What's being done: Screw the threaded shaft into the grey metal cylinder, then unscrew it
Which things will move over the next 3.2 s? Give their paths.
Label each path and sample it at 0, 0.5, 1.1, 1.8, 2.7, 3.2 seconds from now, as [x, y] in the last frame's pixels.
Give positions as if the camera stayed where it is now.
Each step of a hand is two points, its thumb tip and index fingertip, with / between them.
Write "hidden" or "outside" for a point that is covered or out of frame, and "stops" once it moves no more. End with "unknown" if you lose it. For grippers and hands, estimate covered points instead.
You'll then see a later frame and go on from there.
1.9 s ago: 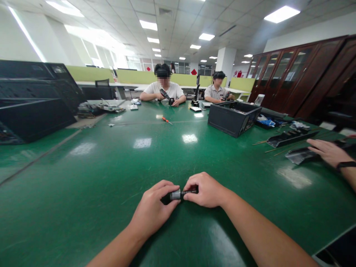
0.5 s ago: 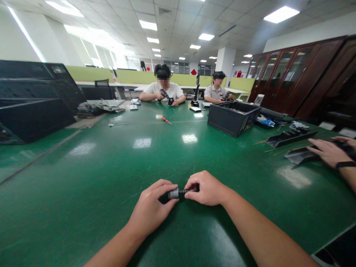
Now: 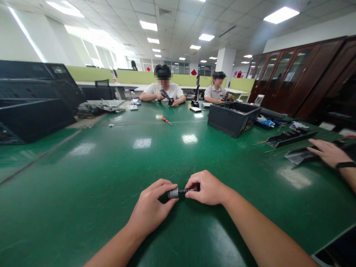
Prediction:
right hand: [186, 196]/[186, 194] [187, 195]/[186, 193] [188, 194]/[187, 193] [189, 193]/[188, 192] [191, 190]/[190, 188] [192, 188]/[191, 187]

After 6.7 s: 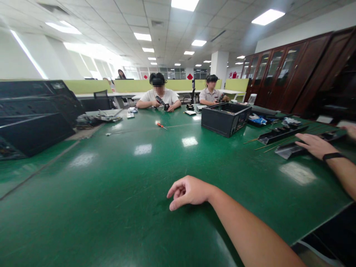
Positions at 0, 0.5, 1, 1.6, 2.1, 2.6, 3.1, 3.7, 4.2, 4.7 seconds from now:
grey metal cylinder with threaded shaft: hidden hidden [130, 192] [167, 192] stops
right hand: [169, 213]/[167, 200] [170, 214]/[168, 201] [173, 198]/[169, 177] [176, 203]/[169, 188] [176, 200]/[172, 190] [173, 196]/[173, 194] [174, 193]/[174, 194] stops

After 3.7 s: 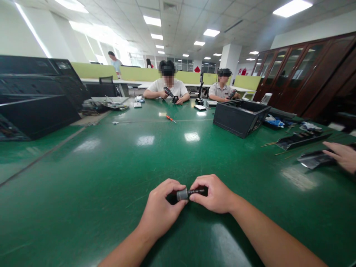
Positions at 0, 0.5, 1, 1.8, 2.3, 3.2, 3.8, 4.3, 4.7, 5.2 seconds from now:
left hand: [184, 198]/[186, 191] [184, 198]/[184, 192] [184, 197]/[184, 190] [184, 196]/[184, 191] [183, 196]/[184, 190] [182, 195]/[183, 190] [182, 195]/[182, 189] [182, 194]/[182, 189] [181, 193]/[181, 186] [180, 192]/[180, 186]
right hand: [191, 198]/[191, 196] [191, 198]/[192, 196] [192, 196]/[192, 194] [194, 196]/[194, 194] [195, 195]/[195, 193] [194, 194]/[195, 193] [195, 196]/[196, 193] [195, 194]/[195, 192] [197, 190]/[196, 189] [198, 188]/[196, 188]

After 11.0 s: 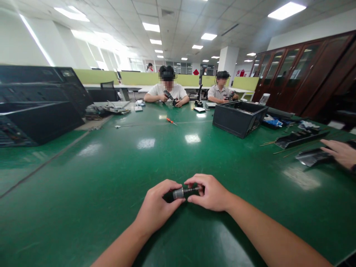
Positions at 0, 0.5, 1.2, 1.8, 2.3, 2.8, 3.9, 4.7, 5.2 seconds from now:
right hand: [189, 202]/[185, 188] [188, 198]/[186, 196] [190, 197]/[188, 196] [190, 198]/[189, 196] [190, 197]/[189, 196] [191, 196]/[190, 195] [193, 193]/[192, 192] [195, 190]/[194, 189] [196, 189]/[195, 188]

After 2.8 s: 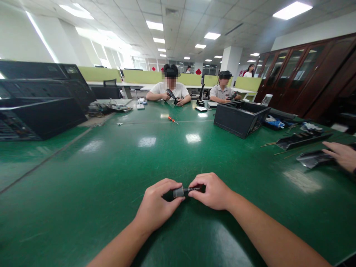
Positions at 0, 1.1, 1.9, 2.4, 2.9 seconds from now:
right hand: [190, 194]/[189, 192] [192, 191]/[191, 190] [194, 188]/[193, 187] stops

